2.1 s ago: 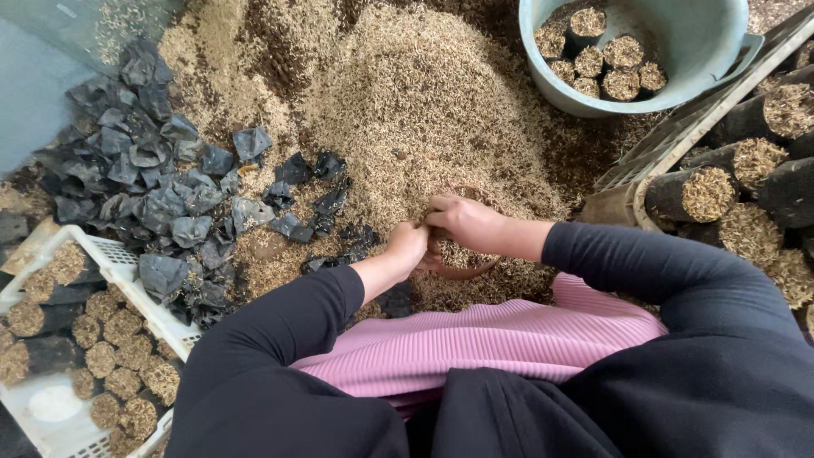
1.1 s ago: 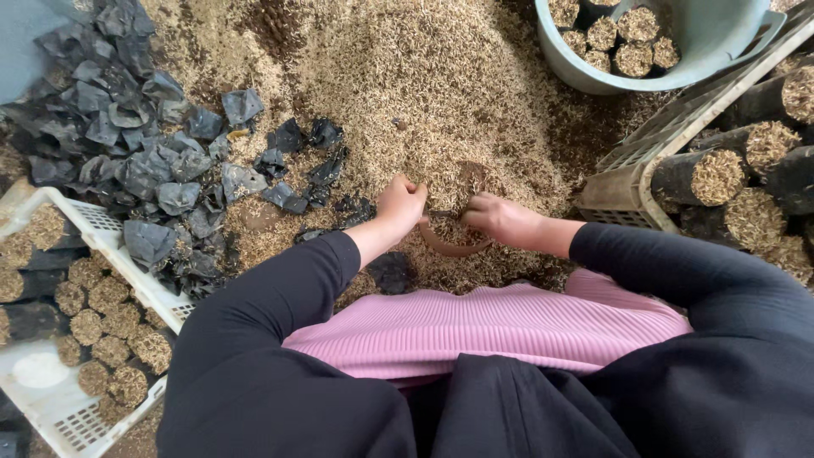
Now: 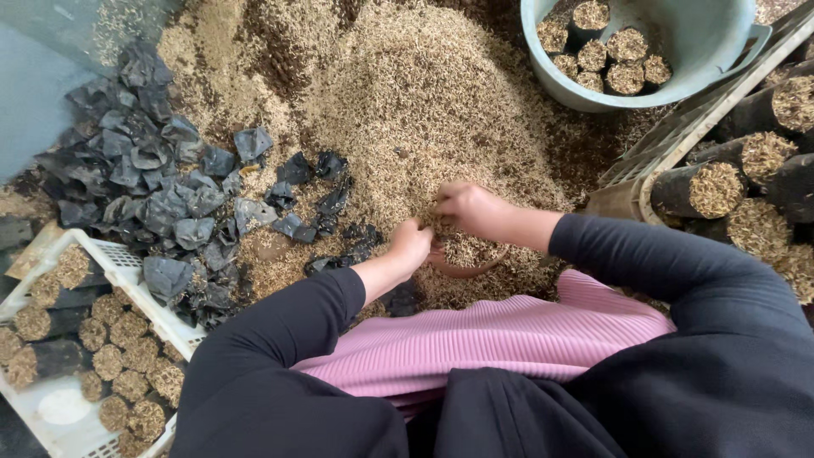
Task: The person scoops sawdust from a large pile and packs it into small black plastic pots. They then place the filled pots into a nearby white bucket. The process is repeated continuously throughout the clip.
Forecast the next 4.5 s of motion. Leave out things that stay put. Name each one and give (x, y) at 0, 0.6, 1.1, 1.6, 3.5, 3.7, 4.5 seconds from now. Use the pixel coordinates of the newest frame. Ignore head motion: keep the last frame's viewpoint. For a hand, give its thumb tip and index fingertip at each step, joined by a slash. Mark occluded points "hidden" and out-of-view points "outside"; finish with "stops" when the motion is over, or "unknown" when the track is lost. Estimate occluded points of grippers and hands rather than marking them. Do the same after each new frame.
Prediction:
small black plastic pot: (444, 232) (440, 237) (436, 230) (442, 219) hidden hidden (558, 10)
small black plastic pot: (332, 204) (332, 204) (332, 204) (332, 204) (332, 204) (332, 204) (409, 173)
left hand: (429, 229)/(436, 230) (428, 232)/(434, 239) (427, 232)/(431, 236) (429, 216)/(424, 210) (465, 190)/(461, 167) (361, 202)/(361, 188) (401, 146)/(404, 140)
right hand: (444, 210)/(432, 208) (443, 240)/(440, 235) (433, 228)/(436, 222) (441, 208)/(439, 208) (562, 11)/(558, 15) unknown

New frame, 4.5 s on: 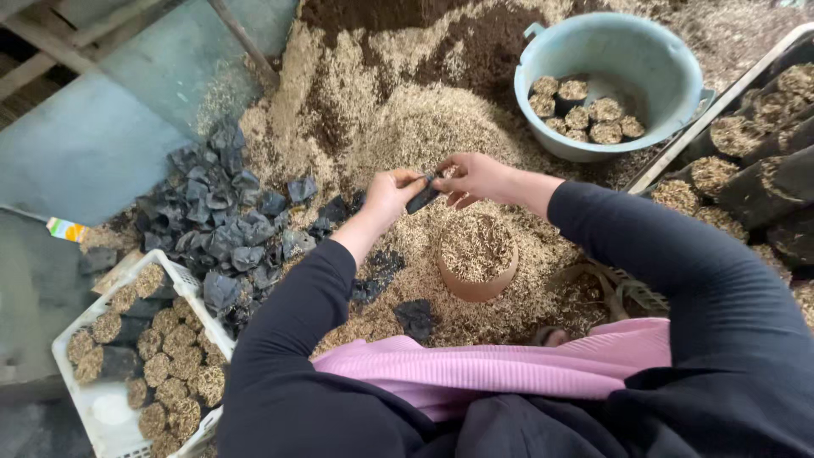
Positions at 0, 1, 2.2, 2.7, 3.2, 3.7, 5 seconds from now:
small black plastic pot: (424, 192) (443, 183) (425, 184) (427, 190) (458, 224) (455, 219) (469, 225)
left hand: (421, 183)/(423, 179) (438, 163)/(424, 190) (417, 197)/(418, 190) (415, 199)/(425, 192) (454, 230)/(458, 226) (459, 231)/(459, 226) (460, 238)/(469, 225)
right hand: (443, 184)/(442, 173) (446, 183)/(446, 184) (439, 179)/(440, 183) (420, 241)/(426, 223) (450, 192)/(447, 186) (471, 227)/(458, 217) (464, 201)/(458, 198)

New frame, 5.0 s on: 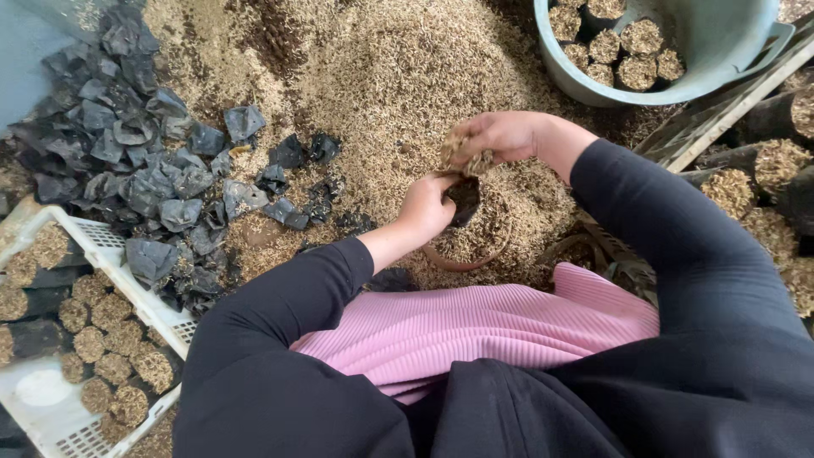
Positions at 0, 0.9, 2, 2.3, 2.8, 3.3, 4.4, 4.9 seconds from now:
small black plastic pot: (462, 198) (443, 199) (453, 207) (458, 198) (442, 198) (440, 207) (447, 196) (452, 206)
left hand: (445, 200)/(457, 184) (439, 209)/(447, 183) (433, 201)/(445, 192) (437, 197)/(452, 179) (433, 205)/(434, 195) (430, 214)/(436, 191) (439, 204)/(445, 189) (434, 203)/(448, 189)
right hand: (454, 160)/(446, 151) (466, 202)/(456, 206) (465, 160)/(461, 143) (474, 145)/(465, 122) (457, 190)/(447, 174) (469, 209)/(469, 215) (461, 182)/(449, 174) (432, 176)/(434, 146)

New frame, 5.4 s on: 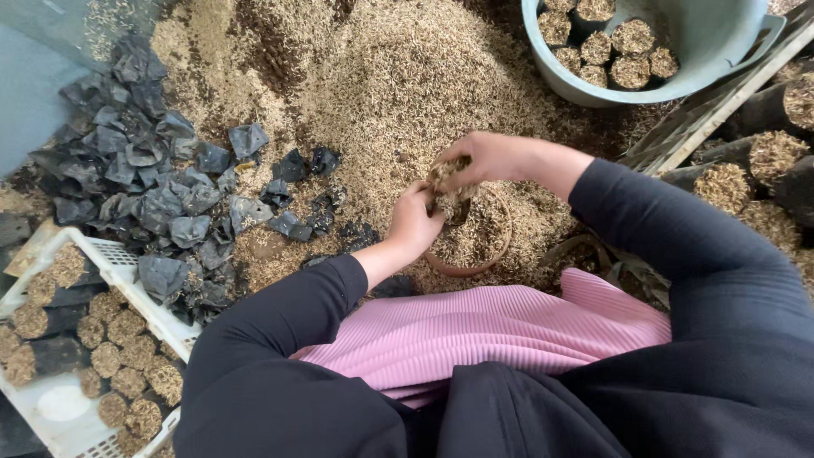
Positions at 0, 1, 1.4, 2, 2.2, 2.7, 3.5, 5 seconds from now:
small black plastic pot: (449, 202) (434, 211) (446, 207) (445, 208) (443, 209) (439, 219) (448, 208) (438, 224)
left hand: (435, 211)/(439, 196) (431, 216)/(436, 192) (449, 233)/(441, 207) (429, 204)/(418, 211) (426, 207)/(423, 218) (429, 208)/(429, 222) (431, 208)/(423, 219) (426, 214)/(440, 225)
right hand: (449, 186)/(441, 172) (453, 216)/(447, 217) (461, 164)/(466, 147) (450, 184)/(440, 177) (443, 203)/(432, 195) (447, 214)/(436, 211) (476, 173)/(474, 171) (443, 224)/(437, 220)

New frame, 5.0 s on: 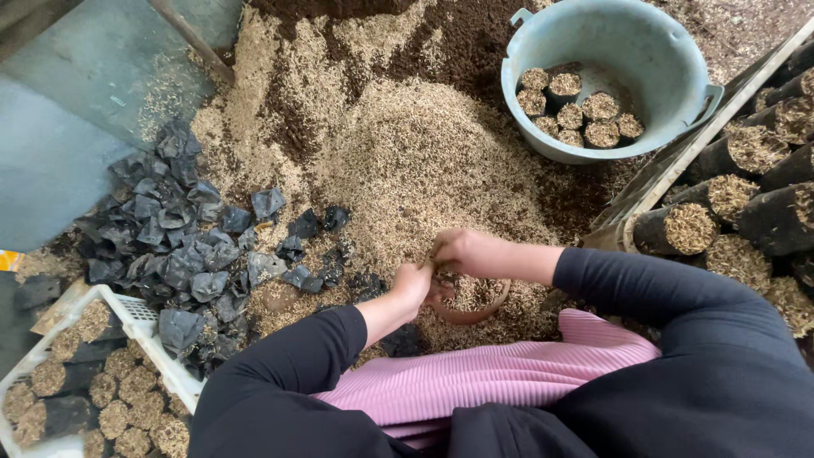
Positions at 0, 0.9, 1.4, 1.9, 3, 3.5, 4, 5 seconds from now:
left hand: (430, 264)/(443, 274) (439, 269)/(448, 275) (439, 269)/(445, 282) (447, 284)/(449, 268) (432, 257)/(432, 267) (427, 259)/(428, 269) (429, 265)/(426, 270) (430, 254)/(426, 263)
right hand: (446, 272)/(440, 268) (452, 261)/(444, 254) (455, 274)/(447, 272) (480, 234)/(488, 227) (448, 263)/(441, 257) (448, 261)/(438, 264) (447, 267)/(434, 260) (449, 267)/(437, 266)

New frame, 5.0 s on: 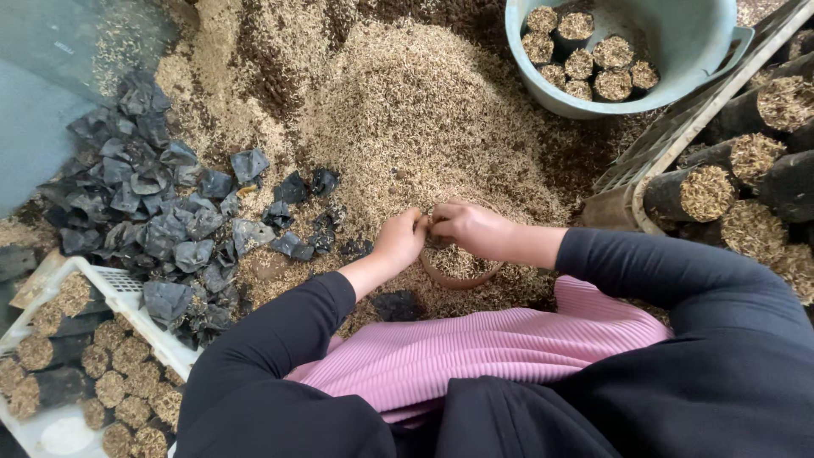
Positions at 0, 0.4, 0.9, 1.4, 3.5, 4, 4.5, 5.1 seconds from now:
small black plastic pot: (435, 233) (435, 232) (440, 225) (500, 114) hidden hidden (605, 26) (605, 26)
small black plastic pot: (397, 307) (397, 307) (397, 307) (397, 307) (397, 307) (390, 303) (402, 210) (425, 193)
left hand: (426, 218)/(421, 228) (423, 216)/(416, 226) (427, 211)/(422, 207) (451, 215)/(439, 200) (336, 186)/(319, 216) (354, 266)/(346, 263) (391, 211)/(395, 207) (437, 185)/(404, 160)
right hand: (445, 232)/(434, 232) (443, 235)/(437, 233) (440, 213)/(456, 220) (517, 96)/(514, 106) (482, 136)/(464, 124) (399, 305)/(389, 304) (414, 187)/(410, 184) (441, 186)/(435, 175)

